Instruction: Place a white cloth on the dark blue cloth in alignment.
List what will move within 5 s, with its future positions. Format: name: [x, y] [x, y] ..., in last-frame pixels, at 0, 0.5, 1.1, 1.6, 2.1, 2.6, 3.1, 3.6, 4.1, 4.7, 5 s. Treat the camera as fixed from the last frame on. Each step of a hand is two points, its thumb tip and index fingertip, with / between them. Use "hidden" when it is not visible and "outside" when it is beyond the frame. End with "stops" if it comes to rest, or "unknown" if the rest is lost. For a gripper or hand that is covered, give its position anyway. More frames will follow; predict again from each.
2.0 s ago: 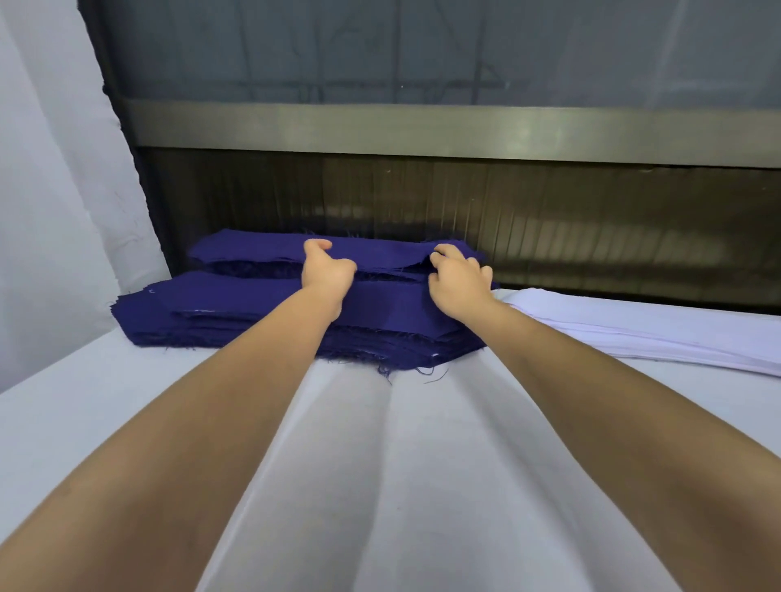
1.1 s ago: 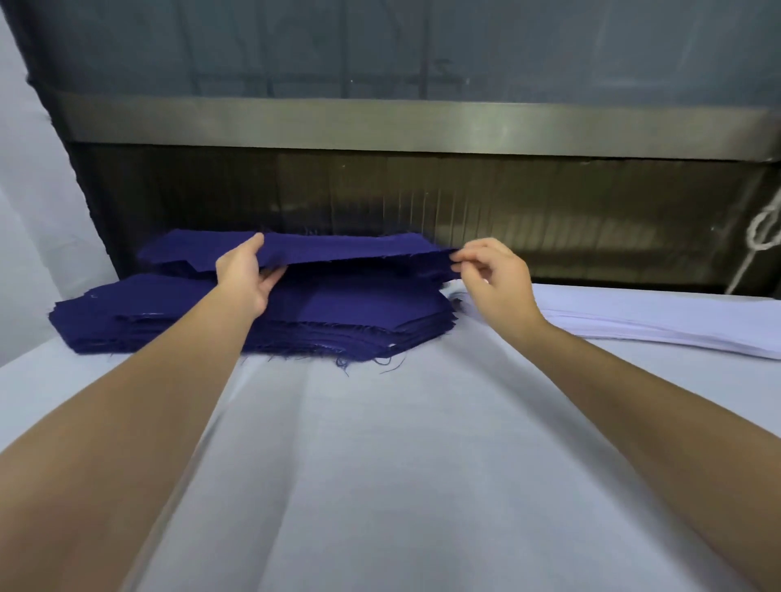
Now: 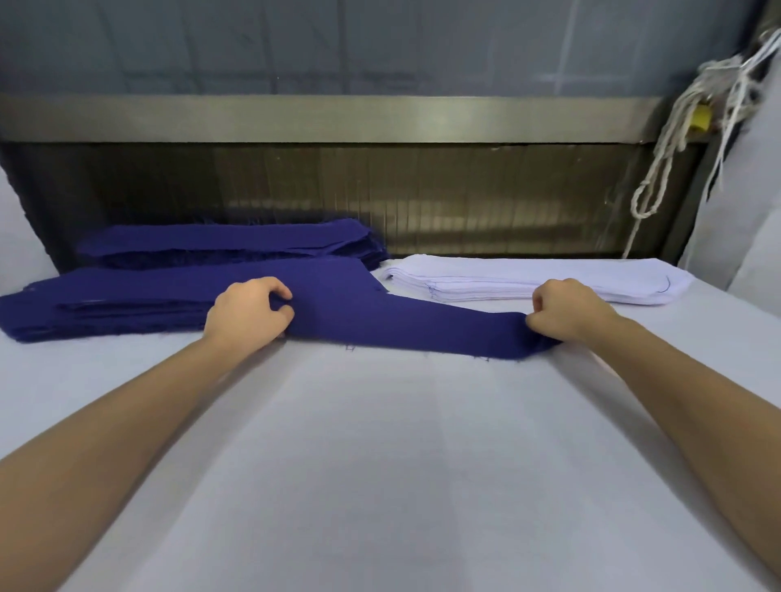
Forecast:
dark blue cloth strip: [397, 322] [419, 328] [426, 340] [433, 348] [437, 351] [442, 349] [455, 348] stops
white cloth strip: [537, 270] [537, 270] [537, 270] [537, 270] [537, 270] [537, 270] [537, 270] [537, 270] [544, 272] [533, 266] [511, 269]
left hand: [285, 305]/[289, 294] [302, 312]/[322, 291] [327, 337]/[346, 338] [338, 347]/[357, 325] [340, 334]/[348, 322] [350, 333]/[340, 317] [387, 289]/[387, 293] [411, 266]/[412, 258] [416, 251]/[422, 251] [406, 238]/[413, 238] [380, 250]/[389, 245]
right hand: [538, 317]/[544, 321] [517, 306]/[516, 302] [493, 318]/[516, 324] [500, 316]/[532, 329] [504, 317]/[540, 328] [513, 314]/[550, 329] [456, 271]/[450, 258] [448, 260]/[440, 266] [441, 250]/[442, 256] [497, 258]/[486, 246] [480, 270]/[482, 260]

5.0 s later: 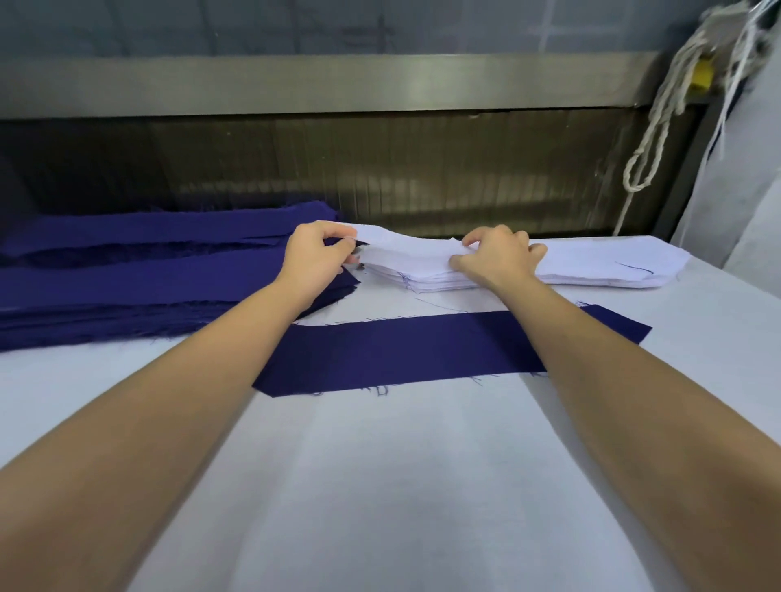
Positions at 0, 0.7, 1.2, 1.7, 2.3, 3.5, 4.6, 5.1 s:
white cloth strip: [494, 251] [472, 248] [455, 253] [443, 260] [435, 259] [435, 290] [429, 330] [427, 302]
left hand: [344, 237]/[356, 231] [323, 228]/[328, 235] [312, 254]/[314, 232] [317, 254]/[323, 235] [315, 254]/[320, 236] [284, 293]/[288, 265] [277, 327]/[291, 323] [259, 305]/[266, 302]
right hand: [459, 256]/[461, 243] [542, 251]/[534, 243] [592, 244]/[585, 233] [549, 247]/[554, 231] [551, 230]/[530, 218] [595, 290]/[554, 245] [588, 317]/[561, 293] [608, 294]/[581, 294]

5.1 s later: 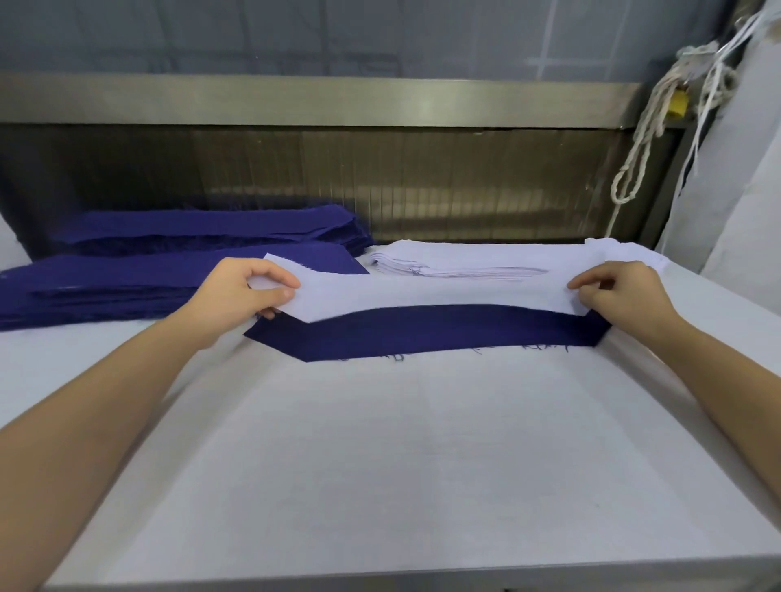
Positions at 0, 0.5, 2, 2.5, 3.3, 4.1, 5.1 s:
white cloth strip: [437, 290] [438, 323] [440, 324] [437, 331] stops
white cloth strip: [519, 255] [519, 255] [519, 255] [519, 255] [521, 253] [469, 253] [428, 317]
left hand: [291, 290]/[298, 286] [299, 323]/[305, 319] [298, 333]/[305, 322] [325, 292]/[329, 295] [388, 261]/[390, 246] [348, 231]/[352, 227] [274, 305]/[280, 293]
right hand: [593, 288]/[570, 288] [568, 305]/[562, 310] [582, 303]/[576, 294] [512, 277]/[503, 263] [457, 241]/[445, 240] [470, 259]/[450, 244] [570, 287]/[553, 284]

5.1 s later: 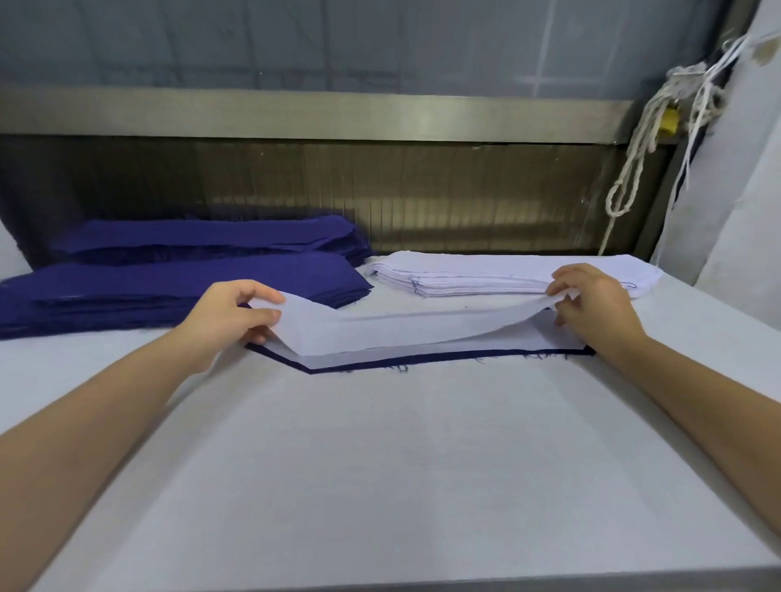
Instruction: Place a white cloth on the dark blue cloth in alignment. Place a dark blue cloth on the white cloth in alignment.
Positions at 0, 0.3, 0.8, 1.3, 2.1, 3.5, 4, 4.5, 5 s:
white cloth strip: [427, 327] [428, 327] [428, 321] [431, 335] [431, 335] [432, 334] [407, 335] stops
left hand: [274, 315]/[281, 303] [270, 316]/[278, 314] [279, 316]/[283, 306] [284, 335]/[288, 325] [282, 336]/[289, 325] [283, 342]/[287, 328] [282, 285]/[279, 293] [291, 257]/[285, 240] [281, 237]/[287, 234]
right hand: [567, 298]/[551, 296] [573, 297]/[546, 296] [575, 303]/[552, 297] [574, 315]/[551, 313] [580, 316]/[556, 310] [568, 309]/[555, 315] [493, 297]/[486, 296] [345, 241]/[328, 214] [322, 235]/[312, 230]

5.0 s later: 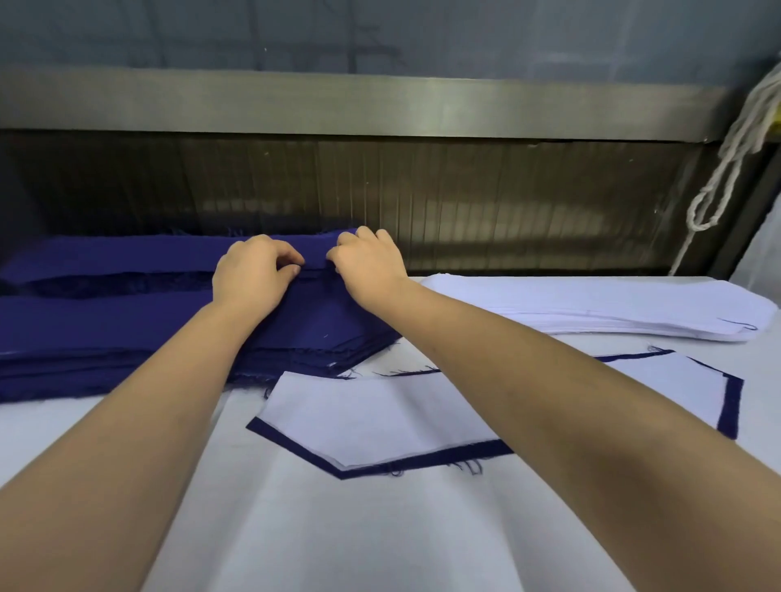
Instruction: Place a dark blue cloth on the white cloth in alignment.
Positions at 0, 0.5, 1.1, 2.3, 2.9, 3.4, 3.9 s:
dark blue cloth strip: [195, 254] [186, 252] [194, 251] [512, 410] [497, 410] [494, 406] [490, 400]
left hand: [292, 260]/[299, 255] [285, 247]/[289, 246] [236, 251]/[242, 244] [256, 412]/[319, 382] [262, 394]/[306, 398] [266, 390]/[308, 400] [269, 376]/[305, 395]
right hand: [343, 256]/[329, 249] [328, 242]/[316, 234] [373, 236]/[362, 236] [681, 358]/[683, 354] [697, 370]/[665, 357] [700, 364]/[670, 355] [688, 371]/[669, 357]

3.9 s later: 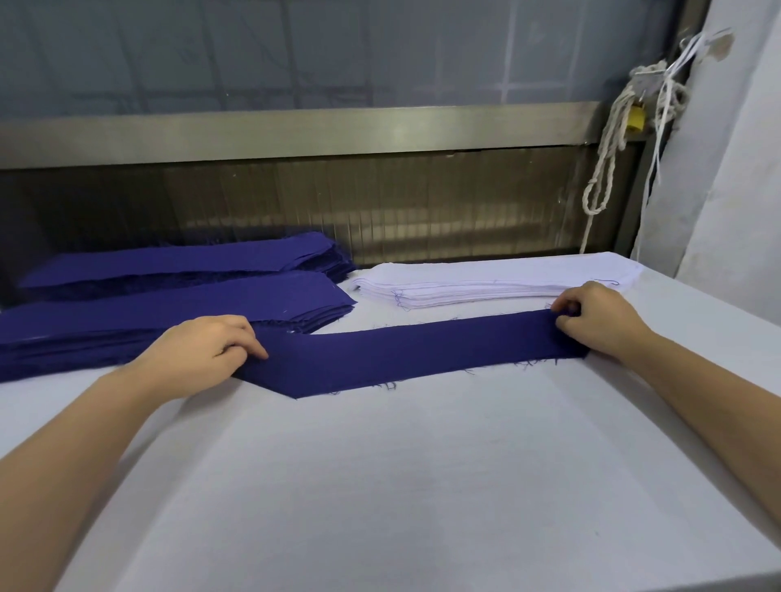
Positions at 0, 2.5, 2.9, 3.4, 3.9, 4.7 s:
dark blue cloth strip: [412, 349] [202, 297] [193, 297] [207, 297] stops
left hand: [241, 341]/[270, 355] [23, 289]/[14, 303] [21, 295]/outside [104, 283]/[82, 253] [153, 261]/[161, 255] [156, 254]/[151, 255]
right hand: [564, 318]/[554, 310] [314, 272]/[318, 262] [321, 274]/[331, 248] [309, 257]/[296, 235] [301, 246]/[291, 248] [266, 260]/[271, 247]

